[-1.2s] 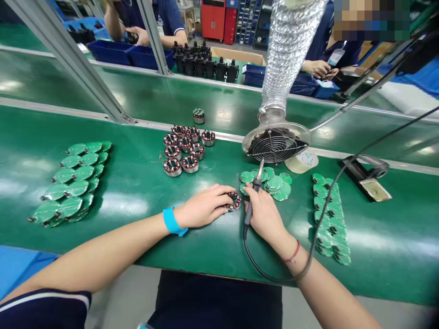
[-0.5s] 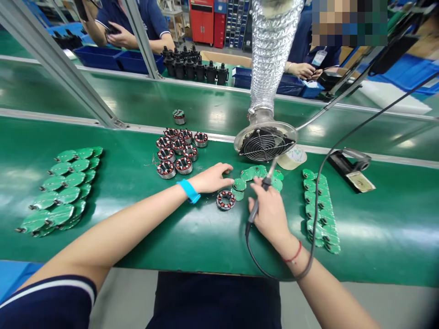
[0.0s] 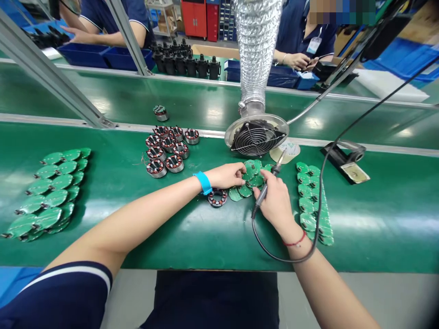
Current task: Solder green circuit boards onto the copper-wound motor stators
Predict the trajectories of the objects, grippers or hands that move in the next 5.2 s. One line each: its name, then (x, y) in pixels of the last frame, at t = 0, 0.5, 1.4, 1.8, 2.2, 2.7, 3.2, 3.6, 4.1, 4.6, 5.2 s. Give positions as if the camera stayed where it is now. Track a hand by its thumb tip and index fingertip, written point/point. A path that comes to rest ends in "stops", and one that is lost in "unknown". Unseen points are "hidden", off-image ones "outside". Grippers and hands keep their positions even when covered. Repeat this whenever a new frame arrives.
soldering iron: (267, 186) (269, 188) (239, 194) (233, 193) (238, 191) (266, 203) (262, 201) (262, 202) (233, 200) stops
round green circuit board: hidden (255, 183) (221, 195) stops
left hand: (244, 183)/(245, 176) (242, 180)/(248, 173) (205, 205)/(204, 202) (215, 195)/(214, 199) (219, 197)/(216, 202) (214, 191)/(212, 197) (214, 190)/(213, 197) (213, 190)/(213, 196) (214, 191)/(214, 196) (208, 193)/(211, 192) (207, 188)/(210, 194)
right hand: (256, 188)/(257, 173) (257, 191)/(258, 177) (226, 204)/(224, 179) (223, 204)/(218, 179) (225, 195)/(220, 181) (244, 197)/(246, 182) (239, 195)/(243, 192) (240, 195)/(242, 192) (221, 200)/(218, 182) (220, 201)/(218, 183) (221, 204)/(220, 184)

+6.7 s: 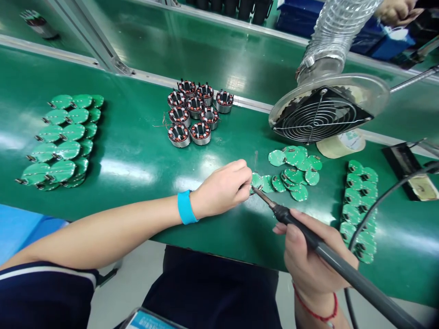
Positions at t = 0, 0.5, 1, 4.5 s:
soldering iron: hidden hidden (317, 239) (321, 256)

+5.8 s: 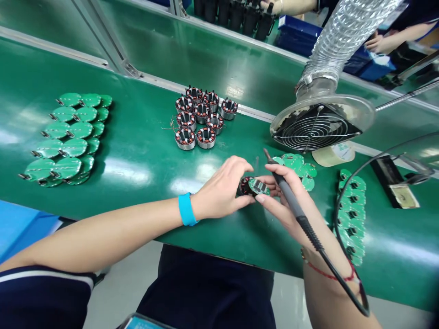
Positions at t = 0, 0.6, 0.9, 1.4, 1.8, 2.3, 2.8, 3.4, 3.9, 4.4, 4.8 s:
soldering iron: (291, 199) (274, 197) (276, 199) (285, 201) (281, 206) (286, 213) (279, 212) (286, 221) (353, 192) (368, 207) (314, 193)
copper-wound motor stator: (251, 187) (250, 191) (252, 192) (252, 196) (247, 202) (249, 205) (249, 208) (251, 206) (241, 85) (229, 84) (229, 84)
round green circuit board: (258, 186) (254, 190) (256, 192) (255, 195) (251, 199) (253, 202) (252, 206) (256, 207) (246, 77) (233, 77) (233, 77)
copper-wound motor stator: (228, 109) (228, 109) (228, 109) (228, 109) (228, 109) (228, 109) (228, 109) (228, 109) (228, 109) (227, 110) (236, 137)
left hand: (253, 194)/(254, 179) (250, 203)/(256, 178) (251, 204)/(258, 180) (254, 203)/(263, 189) (249, 207)/(259, 197) (257, 200)/(254, 199) (257, 198)/(252, 197) (258, 224)/(266, 199) (254, 88)/(246, 77) (241, 103)/(237, 94) (249, 173)/(249, 182)
right hand: (256, 195)/(263, 169) (259, 199)/(252, 178) (258, 205)/(259, 182) (265, 201)/(272, 181) (259, 205)/(267, 188) (261, 204)/(274, 187) (260, 206)/(269, 189) (262, 217)/(273, 195) (346, 173)/(342, 162) (360, 182)/(363, 168) (297, 191)/(302, 182)

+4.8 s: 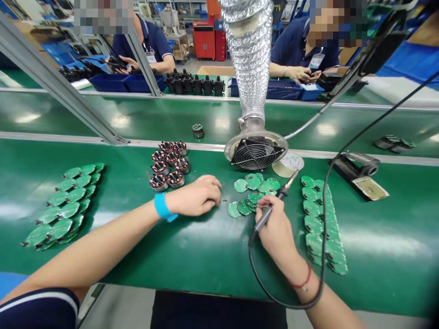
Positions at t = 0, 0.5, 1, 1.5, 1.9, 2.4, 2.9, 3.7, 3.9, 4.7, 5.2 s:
soldering iron: (273, 206) (269, 201) (271, 217) (237, 228) (243, 214) (242, 212) (232, 214) (232, 214) (238, 209) (263, 221) (263, 226)
copper-wound motor stator: (202, 171) (216, 205) (219, 212) (220, 215) (221, 217) (217, 216) (218, 211) (216, 210) (218, 212) (223, 215) (224, 214)
round green circuit board: hidden (255, 198) (246, 207) (215, 217) (222, 209) (222, 210) (222, 208) (221, 208) (221, 208) (226, 209) (227, 208)
left hand: (213, 200)/(215, 208) (217, 213)/(223, 201) (217, 213)/(216, 204) (216, 209)/(219, 205) (220, 229)/(212, 225) (219, 212)/(219, 217) (227, 216)/(227, 215) (227, 216)/(228, 216) (223, 215)/(221, 219) (217, 203)/(217, 210) (216, 203)/(218, 208)
right hand: (259, 207)/(262, 198) (252, 201)/(262, 188) (244, 216)/(261, 199) (221, 229)/(223, 206) (225, 218)/(231, 197) (223, 220)/(227, 196) (221, 214)/(212, 196) (222, 214)/(213, 198) (225, 210)/(221, 195) (247, 213)/(248, 204) (245, 214)/(248, 213)

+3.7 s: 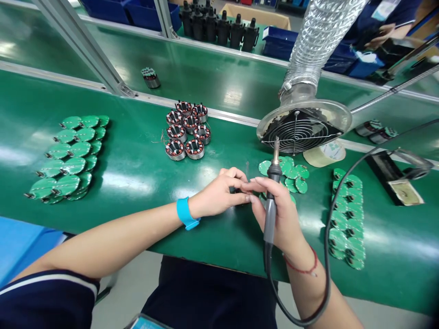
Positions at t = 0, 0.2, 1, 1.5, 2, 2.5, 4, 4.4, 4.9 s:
soldering iron: (271, 201) (276, 195) (310, 215) (315, 221) (313, 224) (267, 199) (302, 235) (297, 260) (285, 252)
copper-wound motor stator: (240, 191) (243, 194) (248, 197) (250, 196) (250, 196) (250, 196) (247, 194) (250, 195) (251, 196)
left hand: (251, 199)/(252, 198) (248, 197)/(245, 201) (241, 183)/(241, 191) (241, 183)/(241, 189) (242, 182)/(242, 187) (242, 183)/(241, 189) (241, 189)/(240, 197) stops
right hand: (251, 197)/(253, 179) (254, 194)/(258, 176) (288, 202)/(289, 192) (288, 203)/(288, 202) (285, 205)/(286, 204) (249, 199)/(258, 176) (275, 219)/(287, 205) (266, 236)/(278, 235) (259, 223)/(265, 223)

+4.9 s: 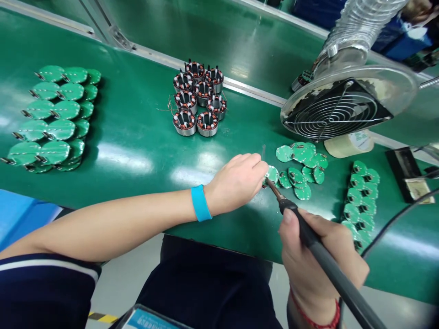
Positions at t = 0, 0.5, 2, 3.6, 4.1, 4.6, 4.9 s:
soldering iron: (314, 245) (320, 244) (295, 194) (314, 250) (332, 243) (355, 235) (358, 219)
left hand: (261, 173)/(257, 179) (260, 173)/(258, 179) (272, 180)/(273, 158) (259, 173)/(253, 179) (259, 174)/(253, 181) (260, 170)/(256, 179) (259, 171)/(256, 180)
right hand: (282, 212)/(289, 212) (291, 209)/(297, 212) (275, 180)/(282, 158) (282, 225)/(295, 215) unknown

